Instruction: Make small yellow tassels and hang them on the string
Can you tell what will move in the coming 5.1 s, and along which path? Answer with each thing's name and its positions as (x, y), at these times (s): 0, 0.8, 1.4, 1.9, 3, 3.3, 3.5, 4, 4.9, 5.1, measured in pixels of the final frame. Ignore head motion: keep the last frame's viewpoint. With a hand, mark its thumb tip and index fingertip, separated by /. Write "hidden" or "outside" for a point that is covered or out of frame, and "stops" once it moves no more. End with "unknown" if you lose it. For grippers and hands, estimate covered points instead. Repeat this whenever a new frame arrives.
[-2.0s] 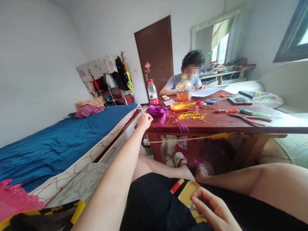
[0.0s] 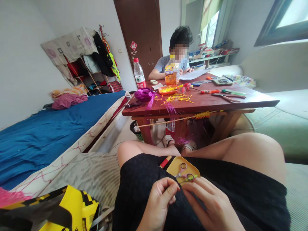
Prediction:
thin dark wire: (180, 185) (181, 186) (179, 184) (176, 180) (181, 187) (181, 187) (180, 187) (181, 187) (174, 177) (173, 177)
left hand: (179, 184)/(178, 191) (180, 183)/(178, 194) (179, 182)/(178, 196) (173, 180)/(174, 179) (179, 186)/(179, 195) (178, 186)/(179, 197) (177, 186)/(178, 196) (179, 186)/(179, 197) (172, 175)/(172, 186) (170, 169)/(172, 185)
right hand: (187, 191)/(182, 195) (188, 190)/(183, 198) (186, 192)/(175, 180) (183, 185)/(182, 191) (186, 191)/(185, 194) (186, 190)/(186, 196) (185, 191)/(184, 192) (184, 191)/(183, 195) (193, 164)/(192, 168) (186, 173)/(188, 175)

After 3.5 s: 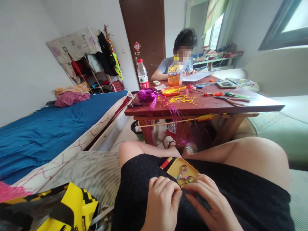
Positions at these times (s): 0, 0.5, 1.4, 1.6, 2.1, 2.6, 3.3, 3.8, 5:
red lighter: hidden hidden (194, 186) (194, 186) (188, 180) (181, 174) (185, 181) (186, 183) (187, 183)
thin dark wire: (182, 188) (183, 188) (176, 178) (175, 178) (173, 178) (170, 178) (171, 178) stops
left hand: (179, 187)/(180, 197) (181, 187)/(181, 198) (174, 176)/(174, 188) (173, 170)/(174, 186) (170, 174)/(171, 194) (169, 183)/(174, 211) (167, 179)/(171, 208) stops
right hand: (187, 193)/(186, 193) (186, 193)/(185, 197) (195, 166)/(194, 170) (187, 175)/(189, 177) (191, 181)/(188, 181) (182, 173)/(176, 182) (183, 167)/(184, 190) (183, 170)/(188, 193) (188, 165)/(189, 187)

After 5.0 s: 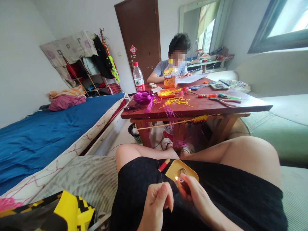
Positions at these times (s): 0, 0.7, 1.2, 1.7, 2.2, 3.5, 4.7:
red lighter: (184, 185) (191, 187) stops
thin dark wire: (170, 181) hidden hidden hidden hidden (179, 179) (184, 174)
left hand: (165, 183)/(169, 214) (164, 178)/(169, 206) (164, 176)/(169, 202) (163, 176)/(168, 201) (158, 164)/(166, 188) (181, 185)/(185, 193) (184, 188)/(183, 191)
right hand: (185, 167)/(187, 189) (182, 150)/(182, 153) (184, 101)/(184, 99) (179, 105)/(179, 101) (180, 177)/(173, 171) (181, 177)/(181, 183) (181, 183)/(182, 190)

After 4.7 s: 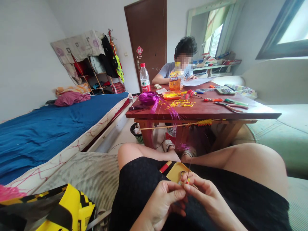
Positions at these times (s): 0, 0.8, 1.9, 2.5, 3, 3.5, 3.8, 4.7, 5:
small yellow tassel piece: (187, 182) (188, 185) (186, 186) (182, 177) (177, 166) (181, 172) (180, 170) (181, 166) (181, 167)
thin dark wire: (187, 176) (187, 179) hidden hidden (176, 158) hidden hidden (182, 162) (182, 164)
left hand: (187, 190)/(185, 193) (188, 190)/(184, 200) (185, 202)/(187, 199) (181, 183)/(186, 189) (182, 179)/(188, 184) (184, 174)/(182, 173) (185, 175)/(185, 181) (187, 175)/(183, 181) (183, 177)/(189, 183)
right hand: (184, 185)/(185, 192) (185, 184)/(187, 191) (203, 217)/(182, 222) (179, 173)/(180, 180) (176, 161)/(178, 166) (189, 182)/(181, 187) (181, 170)/(181, 177) (181, 160)/(184, 165) (178, 160)/(182, 165)

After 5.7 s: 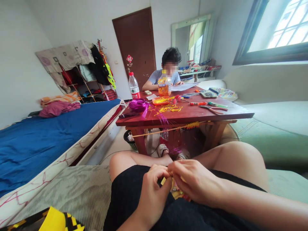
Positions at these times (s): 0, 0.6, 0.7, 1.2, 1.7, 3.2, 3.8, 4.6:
small yellow tassel piece: (171, 176) (170, 177) (169, 172) (172, 180) (173, 176) (173, 174) (174, 182) (171, 178)
thin dark wire: (170, 169) (170, 166) (169, 165) (177, 191) hidden hidden hidden hidden
left hand: (174, 176)/(176, 182) (173, 186)/(181, 189) (174, 188)/(182, 189) (179, 183)/(178, 186) (175, 183)/(177, 188) (176, 188)/(178, 192) (174, 197)/(183, 199) (173, 192)/(181, 198)
right hand: (173, 175)/(170, 180) (167, 170)/(172, 177) (166, 168)/(172, 176) (178, 184)/(172, 188) (174, 180)/(171, 183) (173, 181)/(171, 182) (166, 175)/(172, 184) (169, 176)/(174, 185)

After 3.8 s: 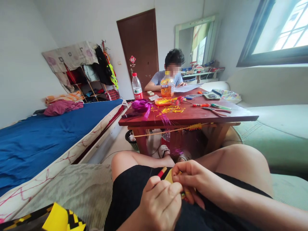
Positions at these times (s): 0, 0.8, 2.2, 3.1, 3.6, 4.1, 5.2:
small yellow tassel piece: (176, 182) (174, 178) (176, 191) (176, 191) (176, 193) (176, 189) (177, 189)
left hand: (177, 197)/(185, 199) (176, 192)/(183, 198) (174, 190)/(177, 192) (174, 191)/(175, 197) (176, 195)/(173, 194) (176, 188)/(175, 188) (175, 193)/(169, 189)
right hand: (169, 175)/(174, 184) (172, 176)/(176, 185) (176, 193)/(180, 196) (176, 192)/(178, 197) (180, 191)/(176, 199) (180, 191)/(178, 199) (185, 192)/(175, 192)

